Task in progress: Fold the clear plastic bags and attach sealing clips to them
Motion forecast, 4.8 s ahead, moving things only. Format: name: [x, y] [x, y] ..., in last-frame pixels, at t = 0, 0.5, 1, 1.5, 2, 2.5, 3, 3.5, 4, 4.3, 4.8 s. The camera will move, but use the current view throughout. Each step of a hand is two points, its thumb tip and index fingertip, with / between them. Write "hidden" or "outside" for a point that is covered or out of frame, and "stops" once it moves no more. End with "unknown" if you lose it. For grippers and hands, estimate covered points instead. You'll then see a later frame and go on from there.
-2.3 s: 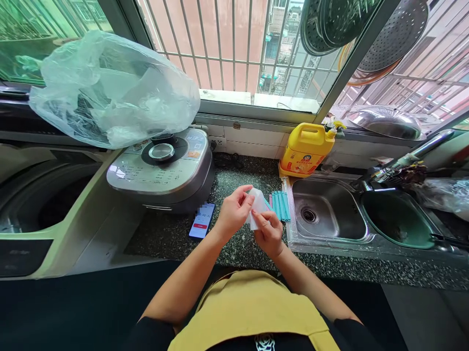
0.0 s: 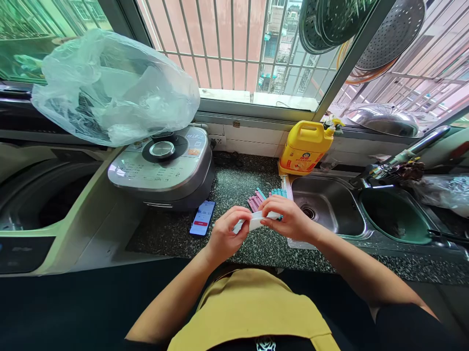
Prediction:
translucent white plastic bag: [251, 222] [255, 219] [249, 217] [252, 231] [252, 221] [244, 213] [251, 236] [242, 229] [251, 250] [249, 237] [249, 228]
left hand: [248, 220]/[253, 221] [252, 213]/[252, 211] [246, 208]/[249, 213] [261, 211]/[258, 210] [245, 195]/[244, 201] [225, 184]/[224, 193] [260, 212]/[253, 216] [245, 205]/[238, 210] [264, 229]/[256, 226] [249, 223]/[247, 221] [248, 227]/[247, 229]
right hand: [260, 219]/[265, 222] [258, 214]/[264, 215] [260, 214]/[261, 209] [255, 212]/[262, 220] [262, 222]/[263, 226] [271, 232]/[275, 242] [255, 219]/[253, 221] [259, 234]/[259, 240] [253, 232]/[253, 235] [255, 226]/[254, 229] [257, 215]/[259, 216]

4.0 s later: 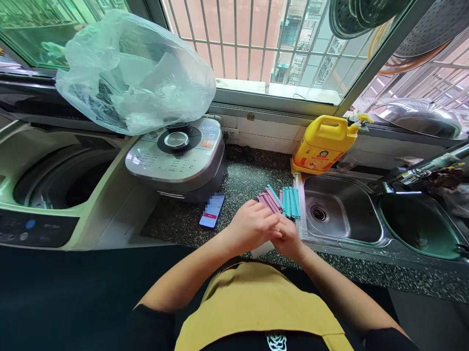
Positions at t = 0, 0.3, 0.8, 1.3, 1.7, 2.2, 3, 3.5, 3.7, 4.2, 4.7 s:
translucent white plastic bag: [262, 249] [261, 235] [260, 226] [259, 228] [256, 229] [256, 235] [244, 226] [243, 239] [245, 237] [235, 236] [229, 236]
left hand: [277, 228]/[268, 225] [262, 221]/[259, 218] [259, 225]/[257, 226] [246, 237]/[238, 243] [252, 231]/[253, 222] [244, 239]/[241, 244] [236, 207]/[236, 206] [244, 224]/[245, 220] [240, 230]/[239, 213] [233, 227]/[241, 224] [228, 218]/[233, 219]
right hand: [265, 230]/[264, 233] [267, 224]/[265, 228] [270, 214]/[272, 215] [270, 205]/[275, 213] [264, 210]/[268, 217] [265, 209]/[268, 216] [250, 238]/[252, 244] [260, 226]/[262, 232] [260, 227]/[260, 231] [265, 213]/[267, 211] [266, 215]/[266, 213]

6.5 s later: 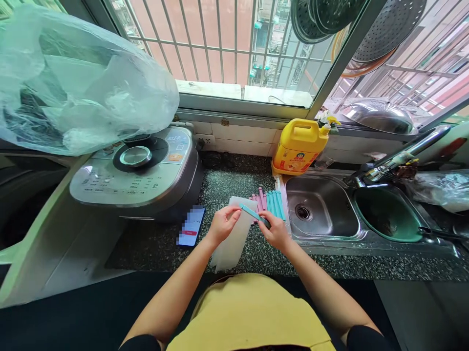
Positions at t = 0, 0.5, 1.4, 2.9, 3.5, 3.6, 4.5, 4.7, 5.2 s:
translucent white plastic bag: [234, 237] [222, 254] [221, 258] [218, 255] [228, 249] [225, 251] [230, 250] [228, 256] [225, 251]
long teal sealing clip: [251, 213] [234, 233] [227, 244] [237, 244] [239, 214] [238, 213] [225, 219] [220, 226] [236, 217]
left hand: [240, 211]/[243, 212] [229, 224]/[226, 238] [221, 231]/[220, 244] [212, 229]/[215, 242] [225, 239]/[229, 243] [220, 236]/[222, 227] [230, 236]/[229, 249] [230, 235]/[229, 245] [222, 238]/[224, 245]
right hand: [260, 222]/[257, 217] [252, 233]/[248, 228] [248, 244]/[245, 240] [253, 241]/[255, 244] [243, 226]/[243, 226] [244, 224]/[244, 229] [234, 239]/[236, 239] [235, 241]/[242, 246] [246, 229]/[250, 235]

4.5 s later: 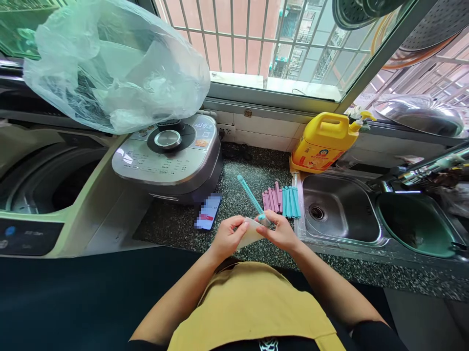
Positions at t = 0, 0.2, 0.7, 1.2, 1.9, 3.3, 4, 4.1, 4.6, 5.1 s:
translucent white plastic bag: [249, 236] [247, 241] [243, 236] [240, 232] [243, 231] [248, 239] [249, 238] [251, 237] stops
long teal sealing clip: [254, 203] [249, 208] [265, 202] [273, 203] [272, 203] [262, 224] [259, 223] [262, 221] [280, 216] [281, 220]
left hand: [250, 222]/[247, 235] [250, 221]/[248, 231] [242, 224]/[242, 231] [237, 216]/[239, 222] [235, 228]/[249, 225] [250, 218]/[251, 214] [249, 213]/[246, 218] [249, 214]/[246, 219] [247, 215]/[248, 218] [251, 216]/[252, 221]
right hand: [254, 226]/[255, 226] [255, 228]/[260, 234] [266, 217]/[269, 224] [262, 225]/[262, 223] [277, 227]/[272, 230] [279, 226]/[277, 222] [278, 225]/[277, 222] [281, 222]/[278, 220] [292, 220]/[286, 214] [289, 226]/[285, 221]

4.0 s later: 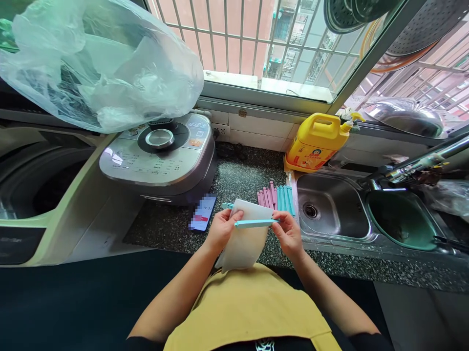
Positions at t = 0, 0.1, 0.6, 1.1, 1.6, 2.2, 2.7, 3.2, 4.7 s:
long teal sealing clip: [255, 222] [258, 220] [276, 215] [276, 219] [252, 225] [259, 226] [270, 213] [255, 227] [254, 229]
left hand: [245, 213]/[242, 218] [245, 214]/[242, 219] [243, 215]/[243, 218] [247, 216]/[248, 221] [252, 222]/[246, 228] [247, 226]/[244, 235] [250, 229]/[252, 230] [243, 216]/[245, 219] [242, 216]/[241, 218]
right hand: [274, 224]/[273, 221] [277, 221]/[273, 219] [287, 219]/[282, 213] [285, 225]/[280, 220] [270, 226]/[269, 222] [271, 227]/[266, 221] [276, 221]/[274, 216] [270, 227]/[267, 218] [266, 214]/[262, 214]

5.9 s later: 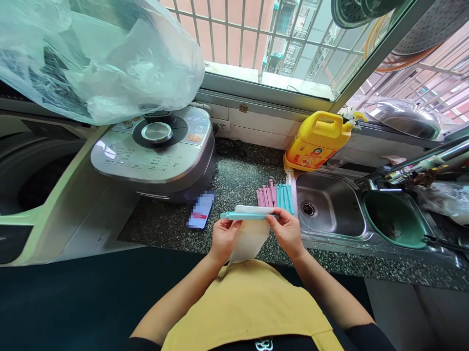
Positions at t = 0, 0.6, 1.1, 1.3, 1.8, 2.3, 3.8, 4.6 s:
translucent white plastic bag: [250, 234] [253, 230] [258, 229] [258, 231] [257, 233] [257, 244] [253, 199] [248, 205]
long teal sealing clip: [249, 216] [257, 214] [259, 224] [260, 226] [260, 222] [262, 212] [260, 169] [268, 191]
left hand: [242, 218]/[243, 217] [240, 215]/[242, 217] [244, 223]/[247, 219] [244, 226]/[247, 224] [256, 225]/[254, 234] [257, 233]/[251, 242] [247, 165]/[244, 174] [257, 185]/[255, 188]
right hand: [266, 215]/[265, 211] [274, 215]/[273, 212] [276, 228]/[275, 231] [276, 229]/[275, 233] [271, 231]/[269, 225] [268, 218]/[271, 221] [271, 214]/[272, 225] [267, 198]/[266, 187]

